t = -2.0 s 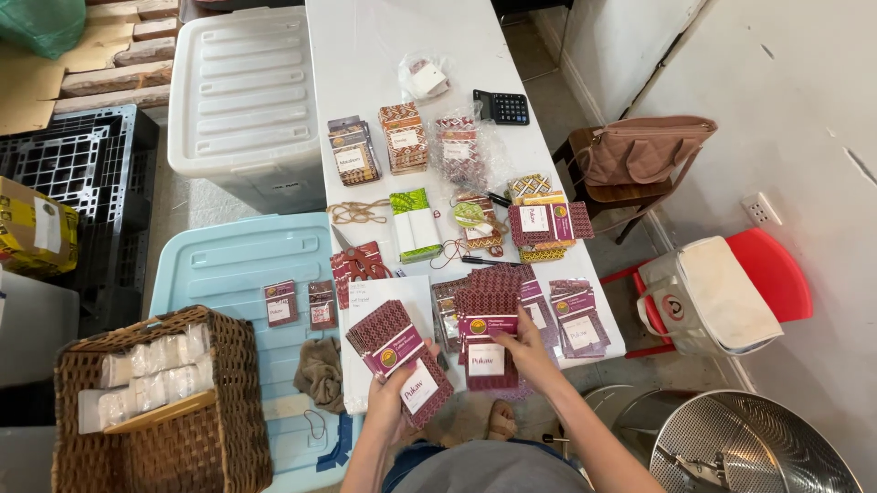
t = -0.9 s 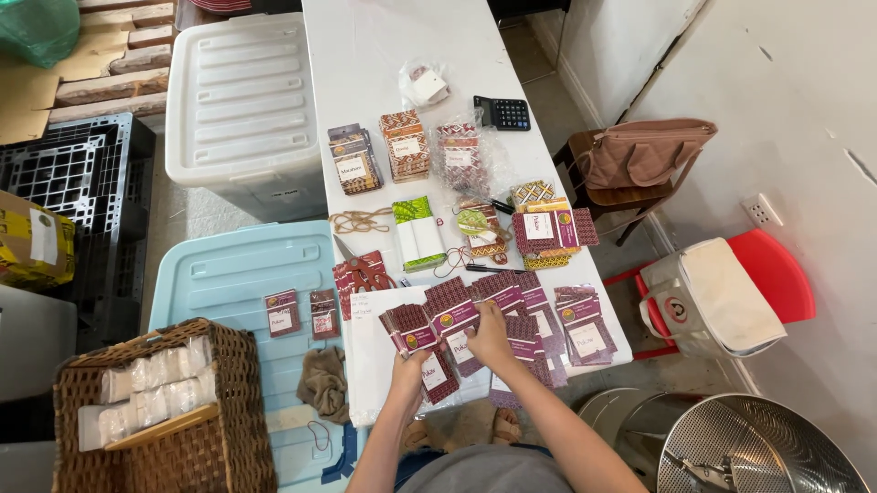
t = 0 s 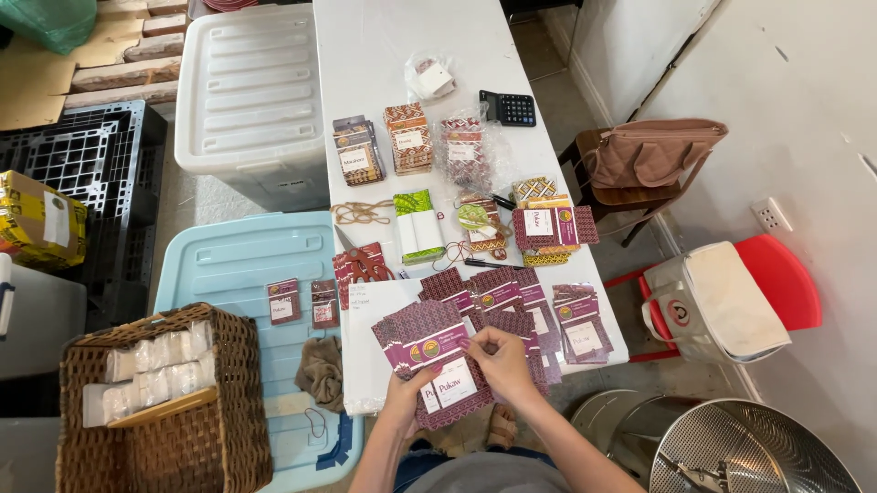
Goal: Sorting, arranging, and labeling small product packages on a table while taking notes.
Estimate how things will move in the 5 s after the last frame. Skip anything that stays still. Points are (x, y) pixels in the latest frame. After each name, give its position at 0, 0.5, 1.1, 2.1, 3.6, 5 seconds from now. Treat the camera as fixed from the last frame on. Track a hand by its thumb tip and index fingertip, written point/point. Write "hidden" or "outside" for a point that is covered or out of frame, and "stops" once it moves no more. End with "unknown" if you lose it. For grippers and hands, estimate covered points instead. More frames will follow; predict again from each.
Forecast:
stack of maroon Pukaw packets: (434, 363) (441, 376) (443, 375) (440, 383) (456, 378) (418, 380)
left hand: (440, 372)/(432, 355) (446, 386)/(436, 369) (451, 389)/(438, 373) (452, 392)/(431, 365) (468, 388)/(452, 361) (422, 389)/(409, 372)
right hand: (462, 346)/(466, 354) (496, 357)/(486, 341) (525, 343)/(533, 302) (527, 350)/(505, 345) (493, 363)/(482, 356) (519, 344)/(517, 306)

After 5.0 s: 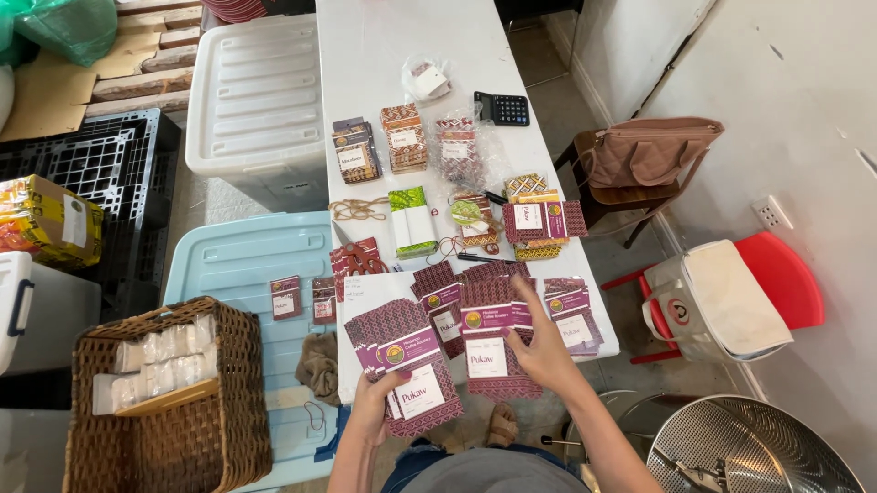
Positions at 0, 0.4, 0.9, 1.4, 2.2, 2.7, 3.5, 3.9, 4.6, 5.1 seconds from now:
stack of maroon Pukaw packets: (407, 367) (432, 363) (430, 362) (422, 362) (404, 375) (398, 379) (440, 421) (420, 414) (392, 388) (402, 362)
maroon Pukaw packet: hidden hidden hidden hidden (458, 345) (489, 347) (559, 373) (509, 351) (429, 303) (424, 294)
left hand: (410, 376)/(400, 360) (435, 369)/(424, 354) (443, 369)/(432, 348) (430, 368)/(415, 345) (405, 374)/(429, 354) (401, 376)/(422, 352) (446, 426)/(459, 402) (426, 415)/(437, 395) (397, 385)/(414, 366) (406, 367)/(415, 345)
right hand: (504, 331)/(504, 295) (459, 356)/(461, 350) (451, 359)/(452, 346) (483, 343)/(465, 325) (454, 368)/(495, 295) (487, 368)/(482, 357) (504, 385)/(504, 334) (481, 362)/(470, 344) (468, 305)/(428, 290) (447, 326)/(443, 323)

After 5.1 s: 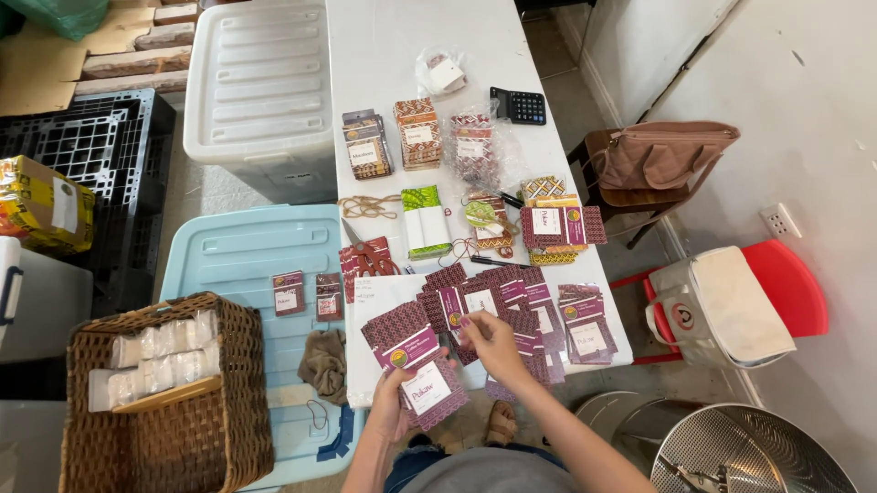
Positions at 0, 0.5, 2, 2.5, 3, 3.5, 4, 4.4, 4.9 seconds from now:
stack of maroon Pukaw packets: (415, 367) (422, 363) (409, 373) (446, 375) (434, 376) (423, 376) (416, 370) (423, 361) (424, 350)
left hand: (420, 372)/(428, 349) (429, 372)/(422, 356) (416, 384)/(405, 367) (444, 385)/(425, 368) (444, 387)/(431, 363) (433, 386)/(420, 368) (421, 374)/(412, 361) (432, 368)/(420, 347) (424, 360)/(420, 338)
right hand: (461, 330)/(456, 327) (495, 330)/(498, 302) (504, 340)/(509, 295) (476, 361)/(477, 360) (497, 355)/(482, 344) (516, 343)/(519, 296) (511, 337)/(510, 334) (497, 346)/(500, 299) (469, 346)/(468, 341)

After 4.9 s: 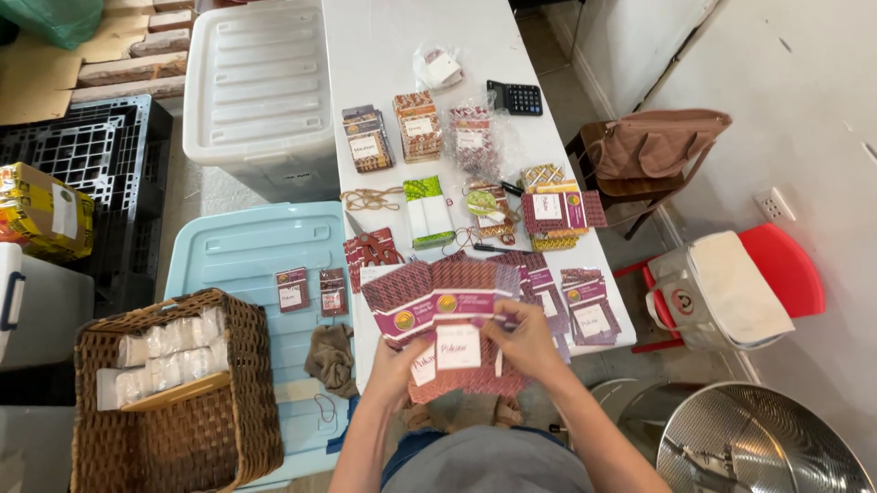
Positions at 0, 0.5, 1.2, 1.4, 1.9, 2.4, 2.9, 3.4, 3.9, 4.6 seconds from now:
stack of maroon Pukaw packets: (432, 330) (406, 332) (383, 334) (400, 339) (430, 368) (426, 380) (475, 412) (465, 393) (419, 329) (425, 330)
small batch of maroon Pukaw packets: hidden hidden hidden hidden hidden (504, 359) (541, 380) (516, 369) (469, 312) (466, 304)
left hand: (432, 339)/(426, 320) (414, 338)/(406, 320) (404, 343)/(400, 323) (399, 346)/(396, 331) (440, 372)/(434, 353) (440, 377)/(446, 360) (489, 406)/(481, 390) (467, 384)/(475, 375) (432, 327)/(427, 316) (436, 321)/(438, 322)
right hand: (476, 323)/(475, 318) (468, 324)/(455, 316) (428, 331)/(420, 322) (438, 335)/(438, 337) (458, 352)/(451, 344) (501, 367)/(550, 294) (509, 368)/(533, 308) (507, 340)/(497, 309) (467, 291)/(472, 264) (431, 272)/(436, 253)

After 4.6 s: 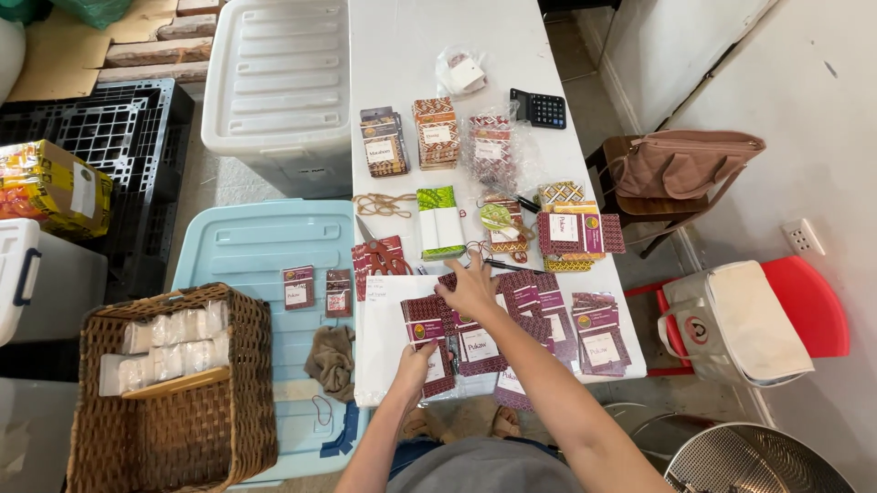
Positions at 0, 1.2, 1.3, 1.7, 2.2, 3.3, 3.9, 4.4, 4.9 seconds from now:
stack of maroon Pukaw packets: (429, 345) (449, 373) (458, 375) (432, 376) (469, 385) stops
left hand: (441, 337)/(444, 338) (458, 378)/(452, 362) (466, 379)/(457, 361) (441, 380)/(437, 372) (469, 387)/(456, 368) (473, 380)/(465, 367) (465, 377)/(454, 363) (471, 382)/(463, 368) (474, 383)/(463, 366)
right hand: (440, 286)/(446, 266) (456, 361)/(465, 365) (466, 362)/(471, 358) (534, 334)/(547, 306) (501, 370)/(493, 353) (507, 363)/(505, 354) (511, 360)/(514, 348) (510, 361)/(512, 350) (505, 364)/(502, 352)

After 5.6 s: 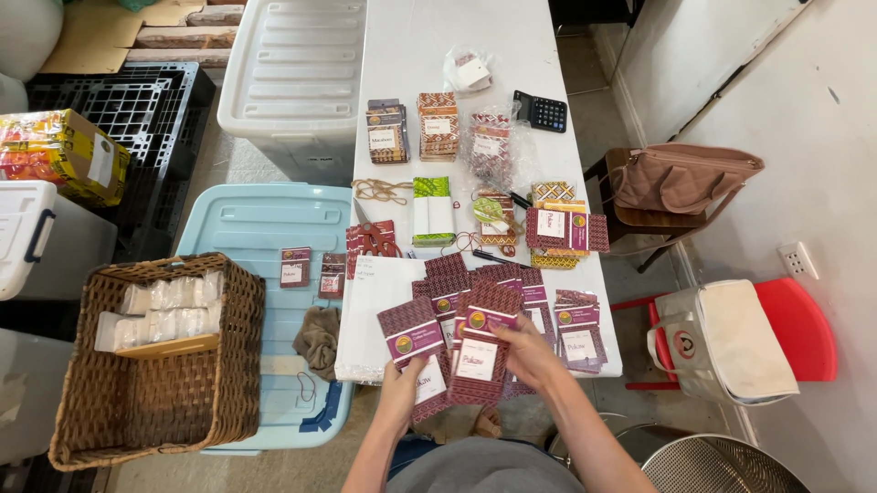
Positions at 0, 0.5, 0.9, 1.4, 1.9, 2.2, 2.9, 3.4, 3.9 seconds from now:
stack of maroon Pukaw packets: (417, 359) (441, 364) (460, 379) (474, 392) (506, 414) (512, 410) (439, 412) (524, 409) (513, 414)
left hand: (429, 354)/(432, 349) (446, 369)/(433, 352) (464, 380)/(455, 360) (482, 396)/(471, 378) (514, 426)/(506, 402) (514, 426)/(511, 405) (464, 412)/(459, 392) (522, 417)/(520, 403) (510, 417)/(512, 407)
right hand: (486, 333)/(490, 327) (466, 350)/(464, 344) (480, 364)/(479, 353) (504, 381)/(509, 359) (524, 376)/(535, 363) (538, 380)/(549, 351) (565, 398)/(556, 384) (547, 414)/(538, 394) (560, 393)/(548, 389)

